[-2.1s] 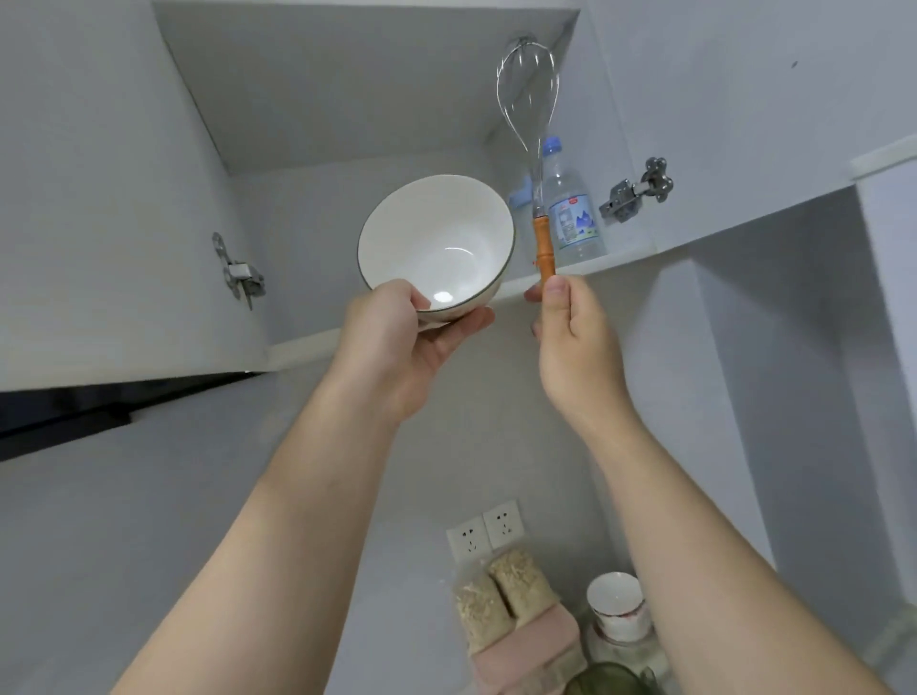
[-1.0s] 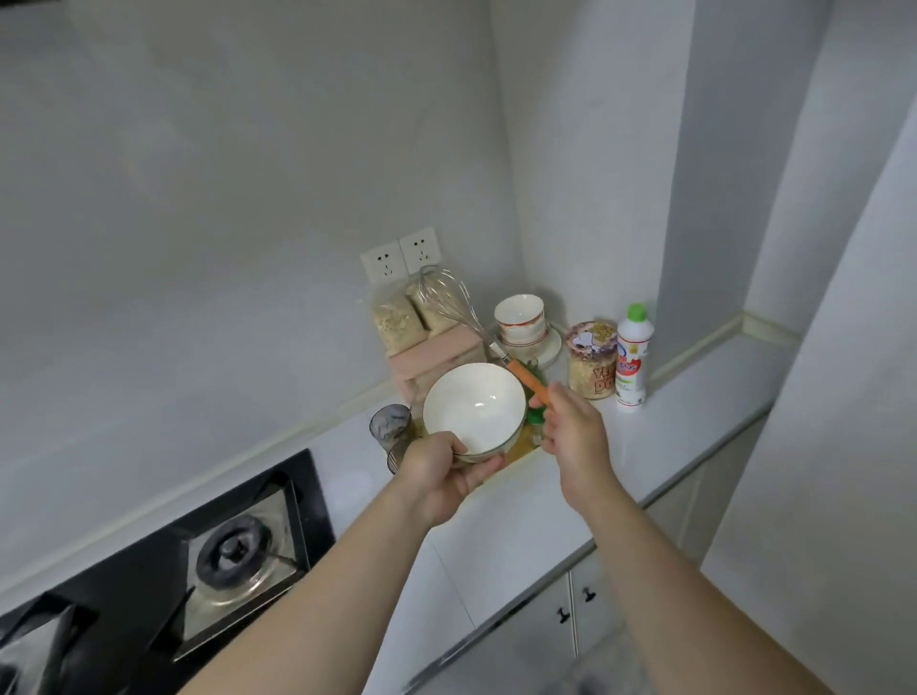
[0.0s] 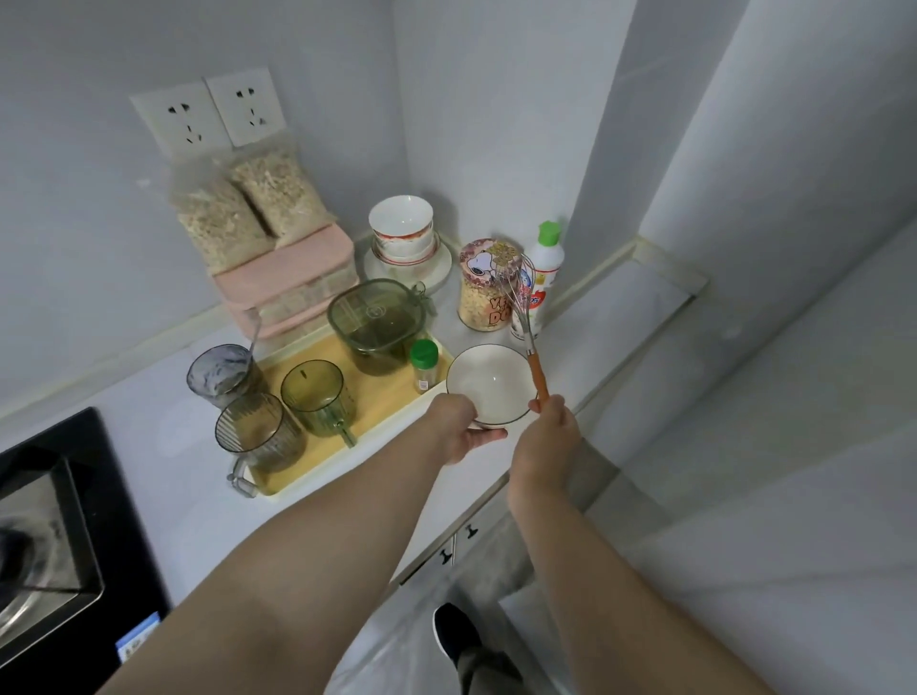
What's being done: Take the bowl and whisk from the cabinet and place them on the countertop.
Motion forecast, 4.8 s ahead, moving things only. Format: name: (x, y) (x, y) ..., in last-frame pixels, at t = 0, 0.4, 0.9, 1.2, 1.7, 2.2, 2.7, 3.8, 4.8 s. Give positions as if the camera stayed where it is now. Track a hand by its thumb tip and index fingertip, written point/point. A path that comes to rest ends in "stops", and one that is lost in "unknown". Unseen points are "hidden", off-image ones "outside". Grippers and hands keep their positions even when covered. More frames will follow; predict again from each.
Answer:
wire whisk with orange handle: (529, 344) (528, 348) (521, 360) (524, 355) (516, 377) (516, 363) (532, 376) (534, 374) (642, 446)
left hand: (475, 421)/(484, 399) (473, 407)/(476, 391) (468, 401)/(460, 398) (424, 407)/(433, 405) (401, 404)/(410, 400) (362, 395)/(374, 391) (389, 376)/(400, 370) (384, 381)/(395, 373) outside
right hand: (560, 399)/(532, 397) (558, 402)/(530, 402) (556, 403)/(532, 406) (555, 384)/(539, 395) (549, 387)/(536, 395) (566, 361)/(548, 368) (561, 366)/(556, 371) (533, 370)/(532, 364) (517, 45)/(537, 100)

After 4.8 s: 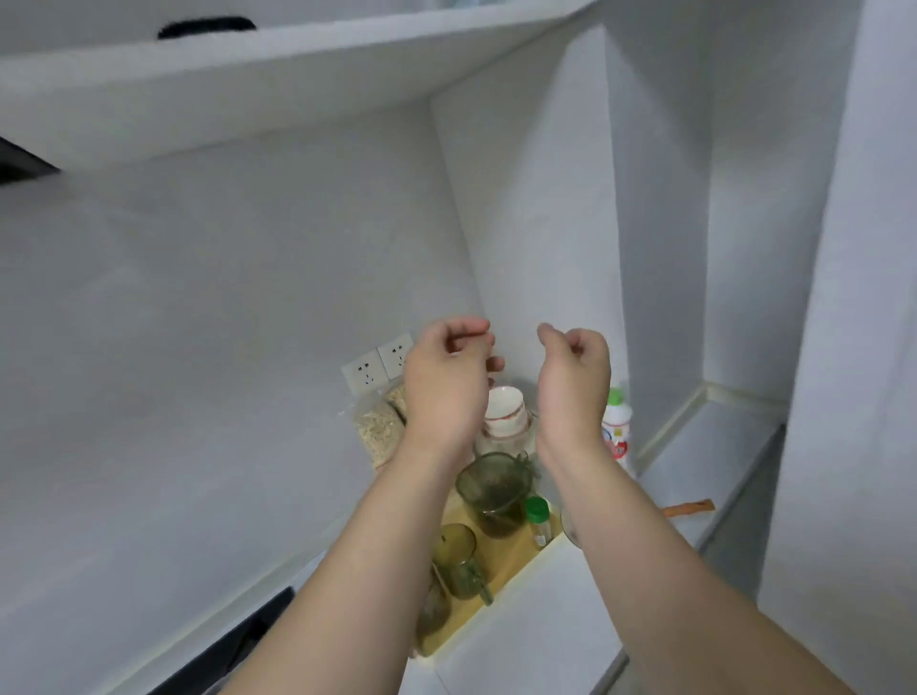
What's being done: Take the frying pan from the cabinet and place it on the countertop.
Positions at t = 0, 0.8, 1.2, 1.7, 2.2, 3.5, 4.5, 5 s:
black two-handled frying pan: (206, 26) (206, 26) (159, 28) outside outside outside (319, 6) (463, 23)
left hand: (481, 337)/(486, 324) outside (78, 31)/outside (77, 33)/outside (154, 51)/outside outside (465, 42)/outside outside
right hand: (545, 328)/(559, 346) outside outside/(217, 19) outside outside (259, 28)/(233, 8) (487, 278)/(475, 286) (742, 294)/(658, 339)

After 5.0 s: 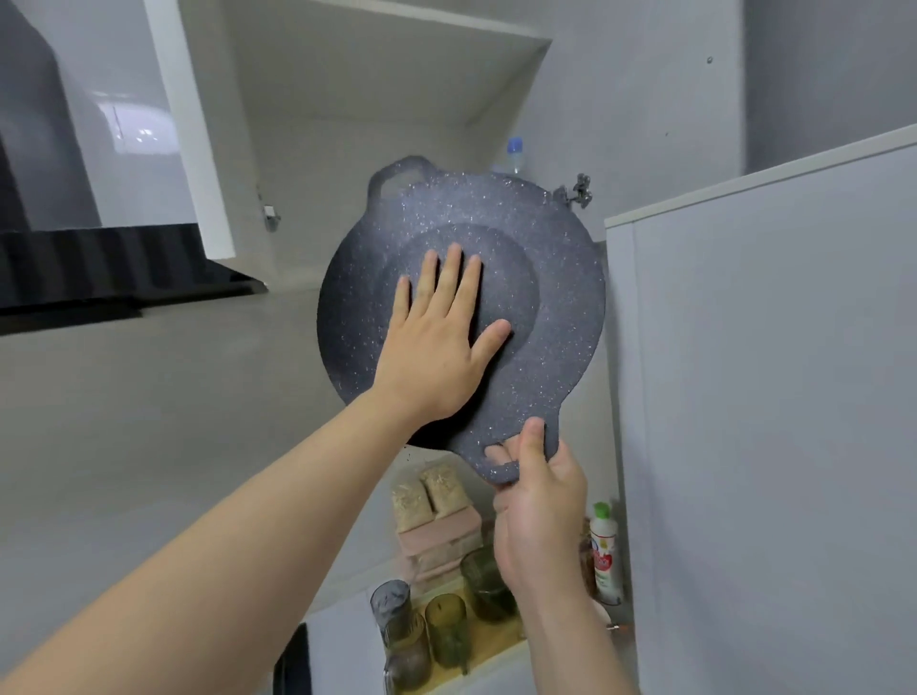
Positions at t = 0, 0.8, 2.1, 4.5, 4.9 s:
black two-handled frying pan: (461, 315) (241, 639) outside outside outside
left hand: (500, 320)/(471, 257) (187, 522)/(200, 555) outside outside outside
right hand: (539, 418)/(512, 430) (459, 532)/(454, 597) outside outside outside

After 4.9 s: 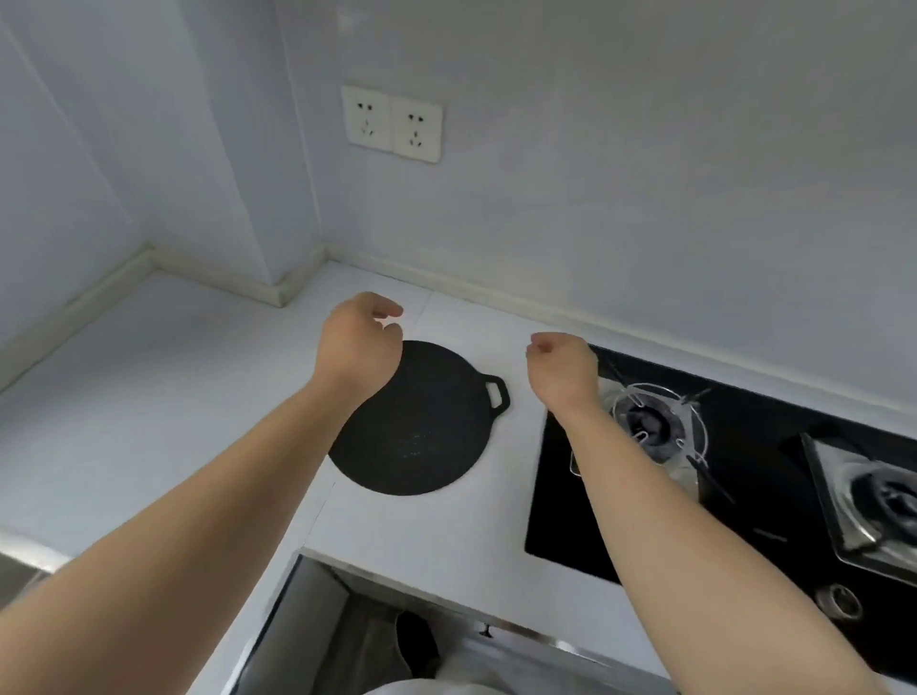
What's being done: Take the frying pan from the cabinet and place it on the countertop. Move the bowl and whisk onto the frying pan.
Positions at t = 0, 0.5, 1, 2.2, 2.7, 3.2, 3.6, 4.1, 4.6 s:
right hand: (543, 352)/(532, 362) outside unknown

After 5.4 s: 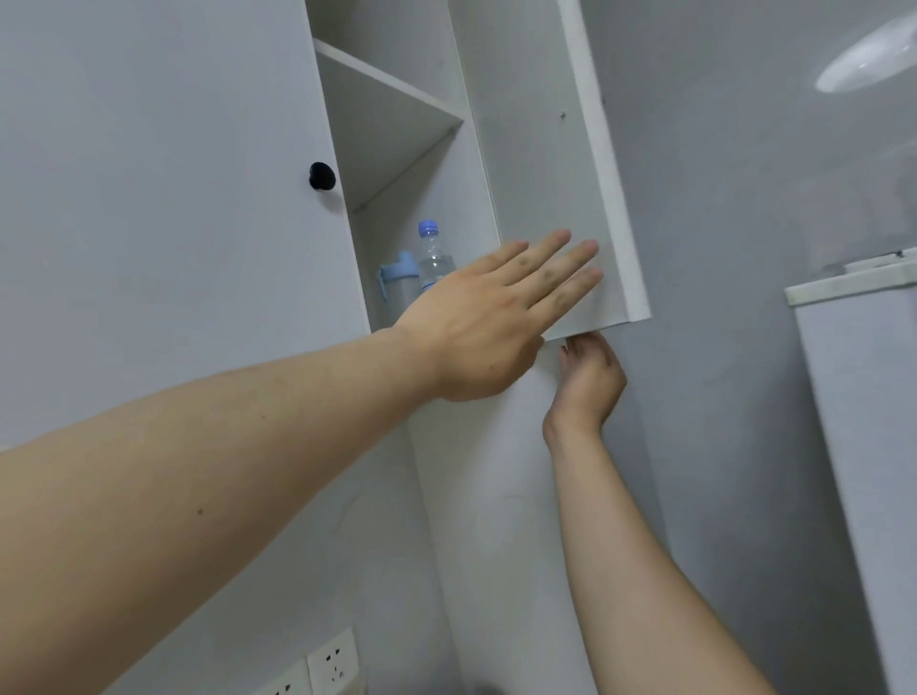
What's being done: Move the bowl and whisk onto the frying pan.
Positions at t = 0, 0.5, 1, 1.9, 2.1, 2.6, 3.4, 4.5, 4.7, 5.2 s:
white cabinet door with black knob: (545, 158) (455, 183) (416, 220) hidden hidden hidden hidden hidden hidden hidden
left hand: (536, 328)/(586, 261) (459, 346)/(473, 298) (411, 355)/(427, 305) outside/(515, 655) outside outside outside outside outside unknown
right hand: (575, 345)/(567, 318) (507, 336)/(503, 324) (453, 365)/(450, 350) (553, 619)/(530, 590) outside outside outside outside outside unknown

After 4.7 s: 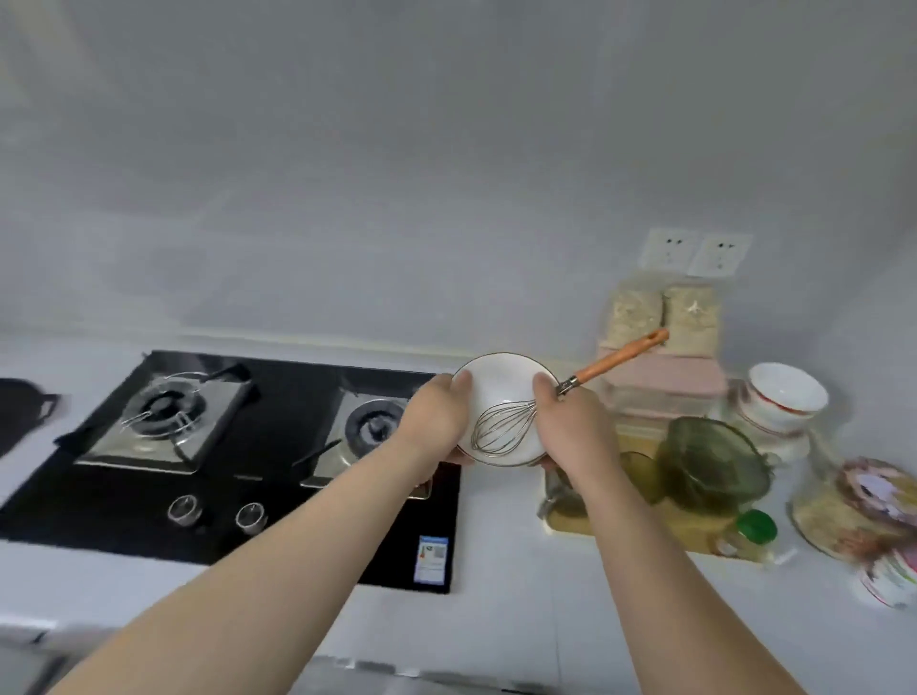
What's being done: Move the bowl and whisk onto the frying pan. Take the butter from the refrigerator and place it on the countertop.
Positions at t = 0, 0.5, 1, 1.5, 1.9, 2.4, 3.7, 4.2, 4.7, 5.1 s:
white bowl with dark rim: (504, 408) (87, 525) outside outside outside outside outside outside hidden hidden
wire whisk with orange handle: (566, 387) (139, 455) outside outside outside outside outside outside hidden hidden
left hand: (461, 369)/(472, 388) (5, 520)/(59, 525) outside outside outside outside outside outside outside outside
right hand: (543, 370)/(536, 420) (130, 464)/(163, 483) outside outside outside outside outside outside outside unknown

